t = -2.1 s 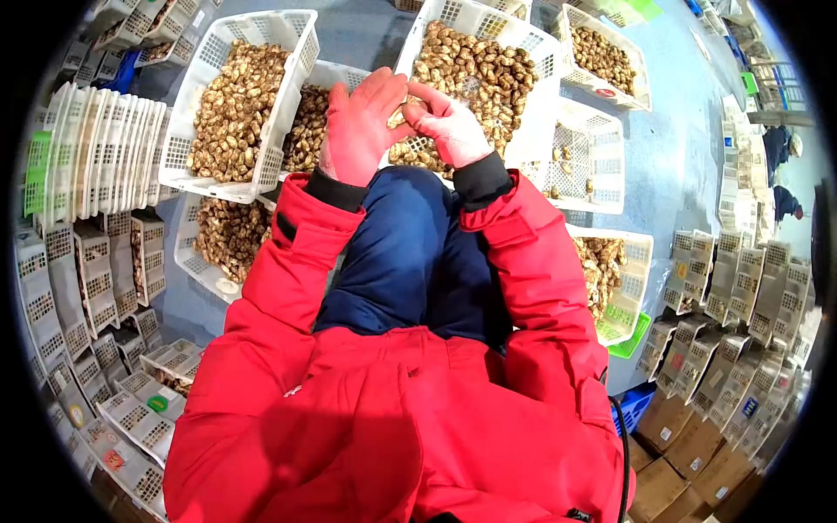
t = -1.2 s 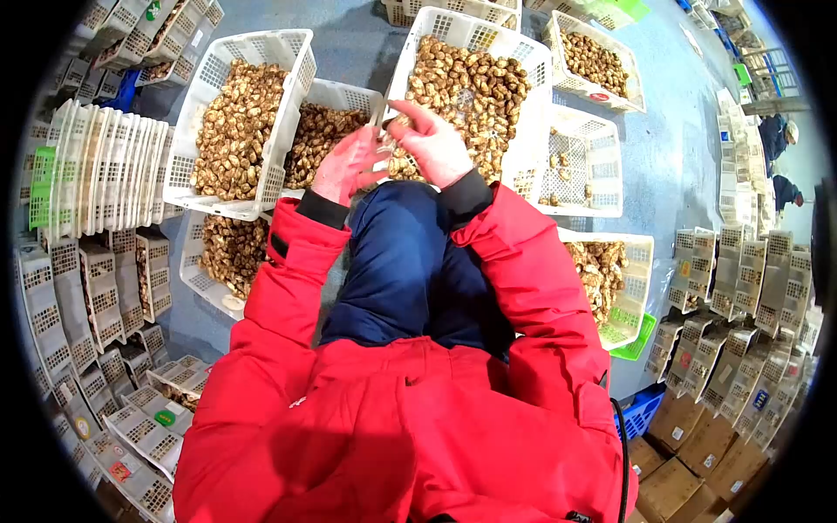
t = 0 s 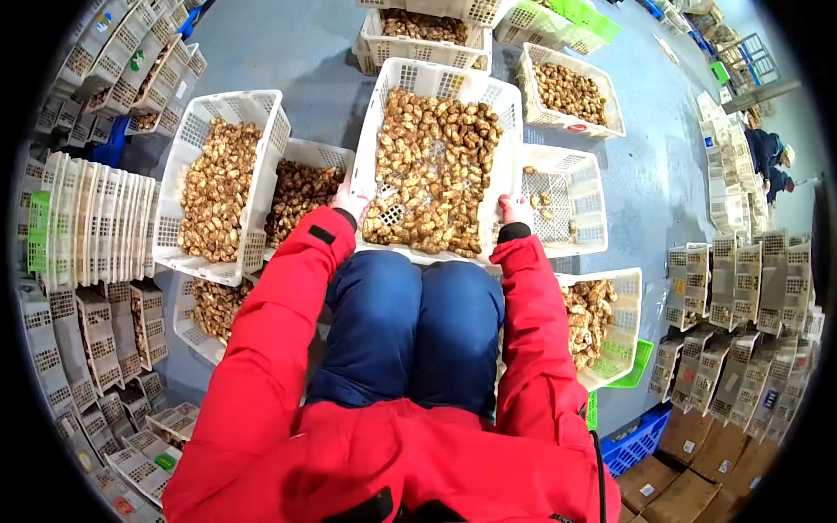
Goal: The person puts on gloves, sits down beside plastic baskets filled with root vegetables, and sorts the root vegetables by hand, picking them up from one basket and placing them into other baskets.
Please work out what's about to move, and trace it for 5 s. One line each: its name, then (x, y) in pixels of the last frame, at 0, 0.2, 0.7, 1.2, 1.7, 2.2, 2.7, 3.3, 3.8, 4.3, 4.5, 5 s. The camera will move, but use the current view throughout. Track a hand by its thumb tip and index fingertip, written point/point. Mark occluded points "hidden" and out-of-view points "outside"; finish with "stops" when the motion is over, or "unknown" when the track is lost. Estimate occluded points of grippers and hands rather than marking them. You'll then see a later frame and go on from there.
white plastic basket of root vegetables: (437, 162) (441, 154) (466, 132) (431, 178) stops
left hand: (360, 197)/(361, 186) (360, 202)/(361, 186) (354, 188)/(349, 179) (362, 201)/(360, 191) (346, 180)/(346, 171) (281, 219)/(296, 187) (235, 170)/(259, 130) (358, 192)/(379, 195) (376, 192)/(393, 191) (373, 194)/(385, 194) (369, 186)/(386, 189) (359, 195)/(368, 186)
right hand: (502, 195)/(507, 196) (508, 200)/(514, 200) (541, 194)/(546, 192) (502, 196)/(504, 195) (493, 158)/(478, 138) (397, 187)/(378, 167) (344, 219)/(335, 197) (444, 168)/(439, 162) (429, 167)/(428, 155) (452, 174)/(457, 168) (445, 170)/(446, 164) (420, 161)/(424, 158)

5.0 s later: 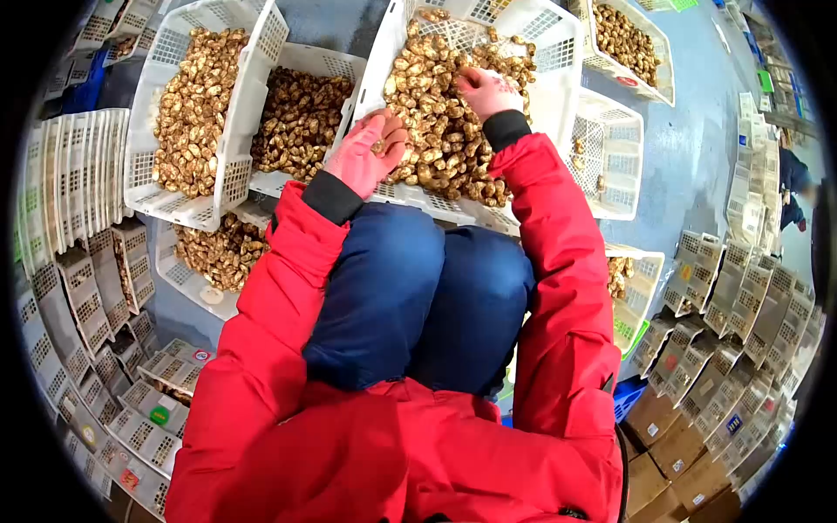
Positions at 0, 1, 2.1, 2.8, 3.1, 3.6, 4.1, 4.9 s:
small handful of root vegetables: (379, 146) (416, 152) (385, 132) (354, 165) (291, 258) (231, 316) hidden hidden
small tan root vegetable: hidden hidden (501, 132) (501, 109) (436, 136) (420, 127) (441, 150) (303, 228)
left hand: (374, 124)/(386, 112) (408, 139)/(418, 133) (364, 116)/(393, 103) (336, 150)/(354, 136) (272, 250)/(284, 233) (208, 320)/(222, 303) (219, 311)/(235, 306) (289, 250)/(296, 211)
right hand: (458, 84)/(462, 80) (421, 131)/(412, 117) (507, 149)/(503, 120) (515, 127)/(508, 93) (468, 175)/(457, 113) (453, 154)/(449, 110) (425, 170)/(433, 124) (324, 258)/(310, 196)

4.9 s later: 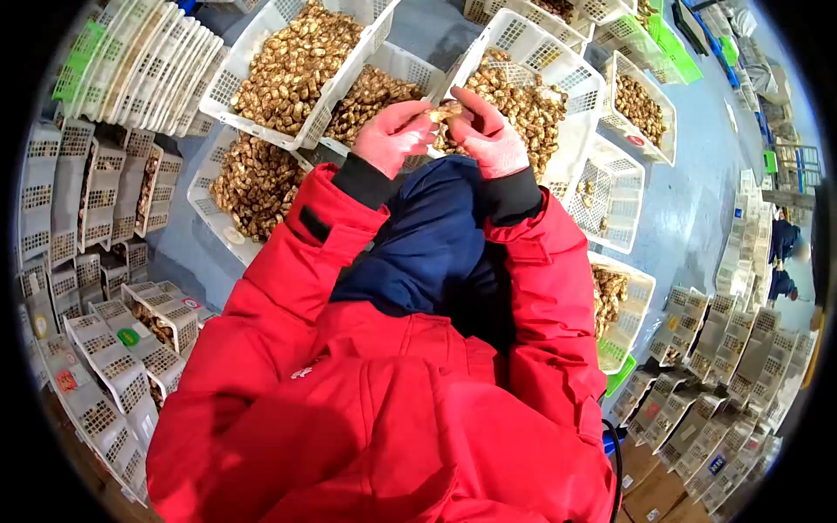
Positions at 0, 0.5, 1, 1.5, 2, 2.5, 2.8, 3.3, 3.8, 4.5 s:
small tan root vegetable: hidden (571, 102) (622, 141) (613, 133) (618, 132) (612, 131) (607, 132) (607, 131) (597, 131) (594, 132)
left hand: (428, 123)/(433, 109) (276, 296)/(281, 290) (274, 256)/(269, 252) (269, 234)/(264, 234) (234, 241)/(241, 239) (262, 245)/(259, 240) (274, 218)/(266, 213) (262, 237)/(264, 233) (282, 249)/(282, 247) (280, 252)/(277, 251)
right hand: (455, 130)/(456, 97) (559, 114)/(554, 101) (607, 146)/(606, 141) (594, 147)/(597, 141) (602, 142)/(600, 136) (612, 139)/(604, 131) (612, 139)/(600, 131) (604, 138)/(596, 132) stops

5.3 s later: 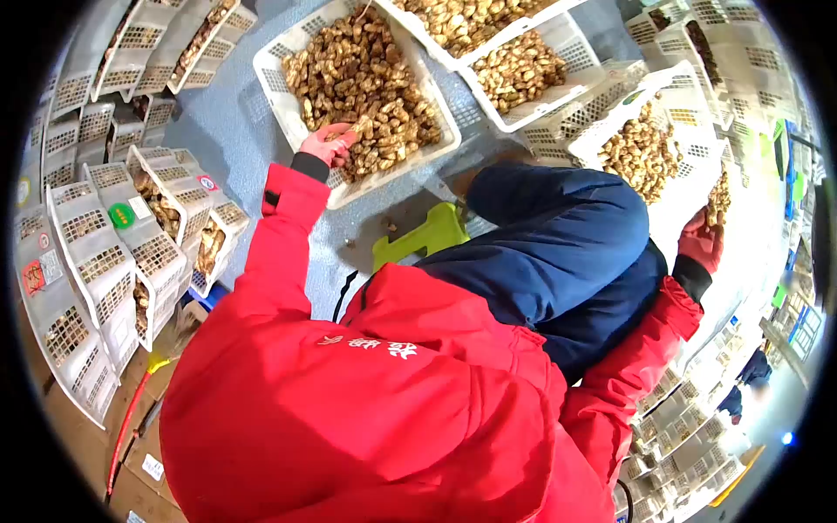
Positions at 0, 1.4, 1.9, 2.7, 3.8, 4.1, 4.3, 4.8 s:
small tan root vegetable: (333, 137) (568, 147) (574, 158) (585, 177) (551, 118) hidden hidden hidden
small tan root vegetable: (713, 216) (618, 171) (600, 172) (581, 185) (591, 172) (598, 170) (575, 166) (578, 161)
oblong tan root vegetable: hidden (631, 212) (591, 220) (604, 215) (608, 210) (612, 211) (591, 207) (606, 208)
left hand: (353, 135)/(349, 130) (555, 170)/(579, 121) (591, 137)/(602, 129) (528, 102)/(596, 105) (464, 39)/(541, 45) (462, 44)/(465, 35) (556, 182)/(555, 151) (552, 163)/(559, 174)
right hand: (717, 227)/(715, 210) (643, 173)/(618, 155) (590, 173)/(581, 161) (599, 170)/(576, 158) (616, 163)/(586, 156) (623, 162)/(593, 156) (599, 158)/(578, 149) (622, 161)/(588, 159)

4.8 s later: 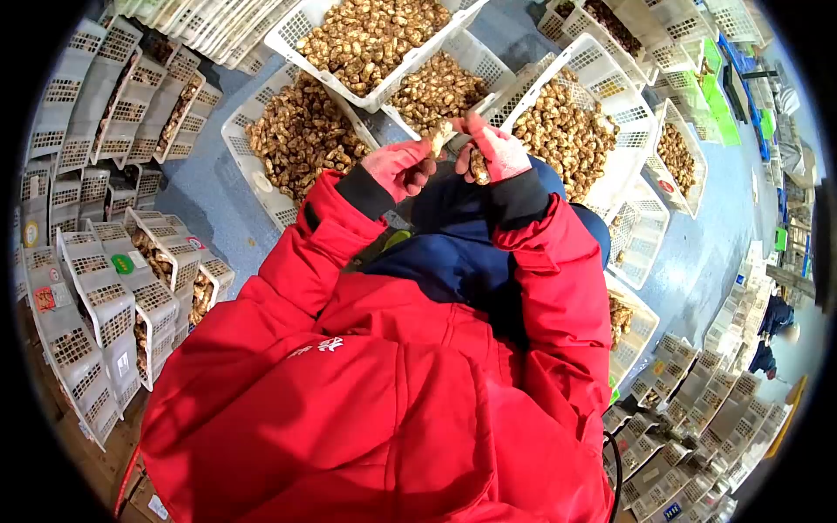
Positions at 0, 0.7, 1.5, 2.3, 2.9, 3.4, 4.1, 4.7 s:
small tan root vegetable: (441, 136) (424, 145) hidden hidden hidden hidden hidden hidden
oblong tan root vegetable: (479, 165) (460, 177) hidden (334, 180) (369, 158) (373, 171) (378, 165) hidden
left hand: (421, 145)/(434, 154) (373, 111)/(416, 103) (366, 213)/(383, 215) (340, 198)/(345, 186) (280, 171)/(324, 144) (297, 158)/(342, 134) (304, 150)/(353, 131) (303, 140)/(323, 140)
right hand: (472, 119)/(451, 132) (449, 137)/(441, 136) (352, 170)/(353, 160) (341, 180)/(342, 162) (390, 157)/(382, 145) (389, 169)/(385, 152) (409, 147)/(388, 148) (662, 171)/(650, 159)

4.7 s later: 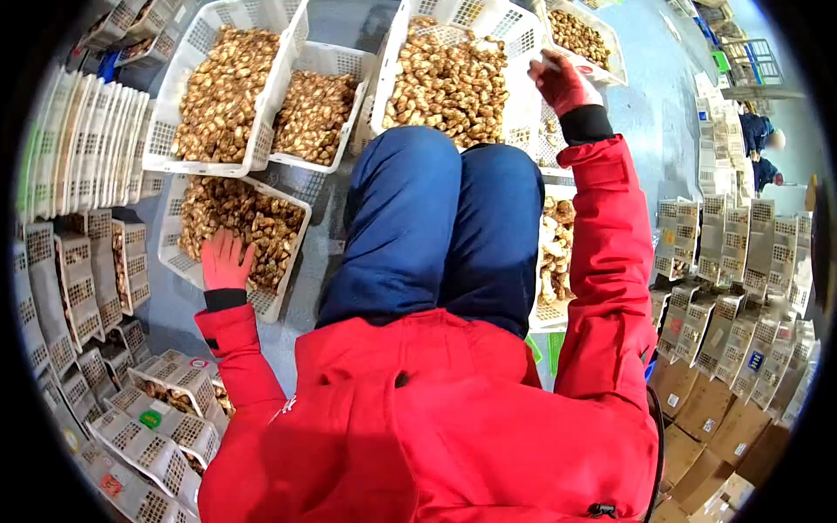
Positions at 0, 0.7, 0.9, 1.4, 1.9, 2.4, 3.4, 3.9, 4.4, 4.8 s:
large handful of root vegetables: hidden (441, 98) (440, 98) (454, 67) (460, 56) (442, 56) (429, 51) (425, 56) (423, 59) (416, 60)
small tan root vegetable: hidden hidden hidden hidden hidden hidden hidden hidden (495, 26) (519, 58)
left hand: (210, 239)/(228, 227) (432, 65)/(427, 79) (426, 66)/(443, 76) (432, 36)/(456, 44) (437, 30)/(458, 31) (414, 35)/(437, 34) (389, 35)/(428, 25) (394, 35)/(427, 26) (396, 38)/(422, 31) (391, 40)/(418, 32)
right hand: (552, 60)/(535, 56) (454, 67)/(450, 69) (451, 72)/(442, 73) (496, 64)/(488, 49) (518, 56)/(501, 47) (509, 81)/(505, 64) (472, 47)/(476, 36) (429, 63)/(440, 56) (522, 30)/(492, 26) (539, 51)/(517, 49)

